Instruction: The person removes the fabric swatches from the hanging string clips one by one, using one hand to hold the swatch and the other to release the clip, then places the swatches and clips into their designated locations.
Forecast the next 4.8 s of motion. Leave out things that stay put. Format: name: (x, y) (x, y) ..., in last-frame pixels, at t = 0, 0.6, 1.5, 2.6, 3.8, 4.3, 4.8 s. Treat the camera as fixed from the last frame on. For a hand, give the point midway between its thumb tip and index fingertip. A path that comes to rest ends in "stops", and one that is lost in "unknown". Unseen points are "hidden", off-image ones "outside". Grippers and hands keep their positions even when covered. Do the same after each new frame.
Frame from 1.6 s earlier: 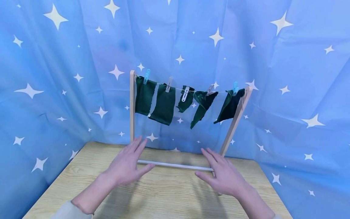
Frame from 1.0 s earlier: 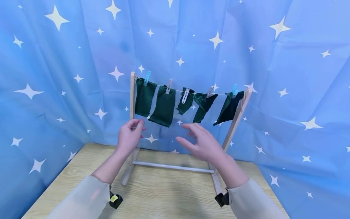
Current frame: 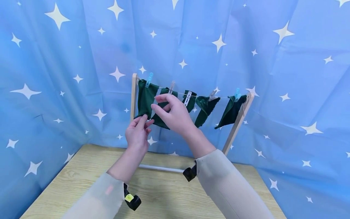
dark green fabric swatch: (146, 99) (145, 99) (144, 102) (142, 100) (142, 97) (132, 121) (125, 144)
turquoise clothespin: (149, 79) (149, 79) (149, 79) (149, 85) (157, 84) (175, 105) (200, 136)
left hand: (149, 115) (142, 107) (147, 106) (143, 103) (138, 96) (138, 113) (133, 135)
right hand: (158, 102) (157, 85) (154, 75) (153, 80) (165, 81) (185, 104) (210, 137)

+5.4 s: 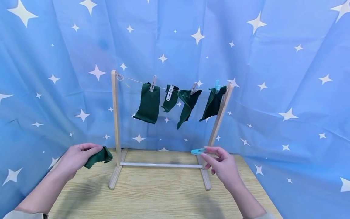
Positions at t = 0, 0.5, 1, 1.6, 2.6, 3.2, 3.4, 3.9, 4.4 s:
dark green fabric swatch: (100, 156) (96, 162) (91, 172) (85, 183) (85, 178) (77, 172) stops
turquoise clothespin: (198, 151) (198, 159) (197, 162) (201, 166) (223, 167) stops
left hand: (106, 147) (99, 157) unknown
right hand: (207, 152) (206, 159) (205, 162) (208, 166) (231, 167) (232, 172) stops

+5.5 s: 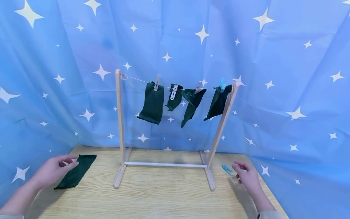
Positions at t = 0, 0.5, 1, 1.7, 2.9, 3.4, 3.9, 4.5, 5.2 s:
wide dark green fabric swatch: (153, 103) (153, 103) (153, 103) (153, 103) (152, 107) (153, 107) (147, 119) (128, 139) (100, 159)
translucent gray clothespin: (157, 83) (157, 83) (157, 83) (157, 83) (158, 85) (163, 80) (181, 94) (212, 132) (237, 161)
left hand: (82, 160) (109, 145) (138, 128) (151, 98) (155, 94) (155, 94) (149, 103) (134, 121) (106, 142)
right hand: (238, 164) (216, 141) (188, 110) (166, 77) (160, 80) (169, 74) (188, 90) (220, 130) (244, 159)

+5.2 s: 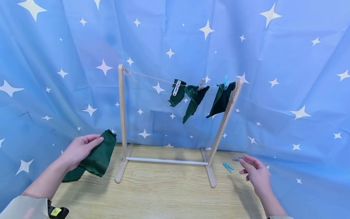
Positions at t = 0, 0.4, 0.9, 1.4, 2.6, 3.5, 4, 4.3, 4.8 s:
wide dark green fabric swatch: (102, 154) (96, 163) (97, 167) (100, 168) (102, 167) (104, 165) (104, 165) (104, 164) (98, 161)
translucent gray clothespin: (238, 159) (246, 169) (249, 174) (247, 172) (242, 170) (239, 168) stops
left hand: (108, 137) (102, 146) (104, 153) (104, 154) (106, 168) (106, 167) (106, 168) (106, 166) (120, 154)
right hand: (245, 158) (254, 167) (257, 172) (256, 175) (250, 173) (246, 171) (246, 172) (247, 172) (243, 150)

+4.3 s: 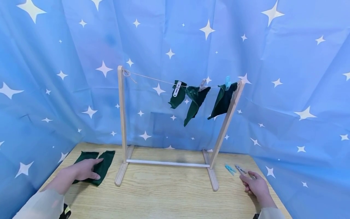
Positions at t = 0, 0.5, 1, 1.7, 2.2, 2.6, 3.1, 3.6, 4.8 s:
wide dark green fabric swatch: (102, 167) (92, 164) stops
small dark green fabric swatch: (178, 96) (178, 96) (178, 96) (178, 96) (178, 98) (178, 103) (174, 103) (173, 103) (146, 141)
white clothespin: (177, 89) (177, 89) (177, 89) (177, 89) (177, 89) (178, 92) (182, 81) (185, 81) (223, 139)
left hand: (106, 168) (120, 156) (152, 129) (173, 97) (180, 94) (180, 99) (174, 104) (173, 107) (150, 135)
right hand: (250, 174) (246, 152) (217, 126) (190, 102) (183, 92) (179, 91) (181, 81) (186, 79) (229, 137)

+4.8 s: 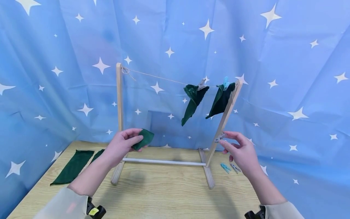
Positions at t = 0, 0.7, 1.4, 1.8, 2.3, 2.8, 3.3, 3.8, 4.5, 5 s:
small dark green fabric swatch: (143, 139) (136, 155) (135, 166) (134, 175) (131, 179) (129, 184) (130, 182) (131, 179) stops
white clothespin: (220, 138) (240, 166) (251, 178) (248, 177) (247, 177) (247, 177) (247, 177) (247, 177) (247, 176) (247, 175)
left hand: (148, 134) (140, 151) (137, 164) (135, 172) (132, 180) (127, 185) (135, 186) (135, 183) stops
right hand: (226, 136) (247, 164) (259, 177) (256, 180) stops

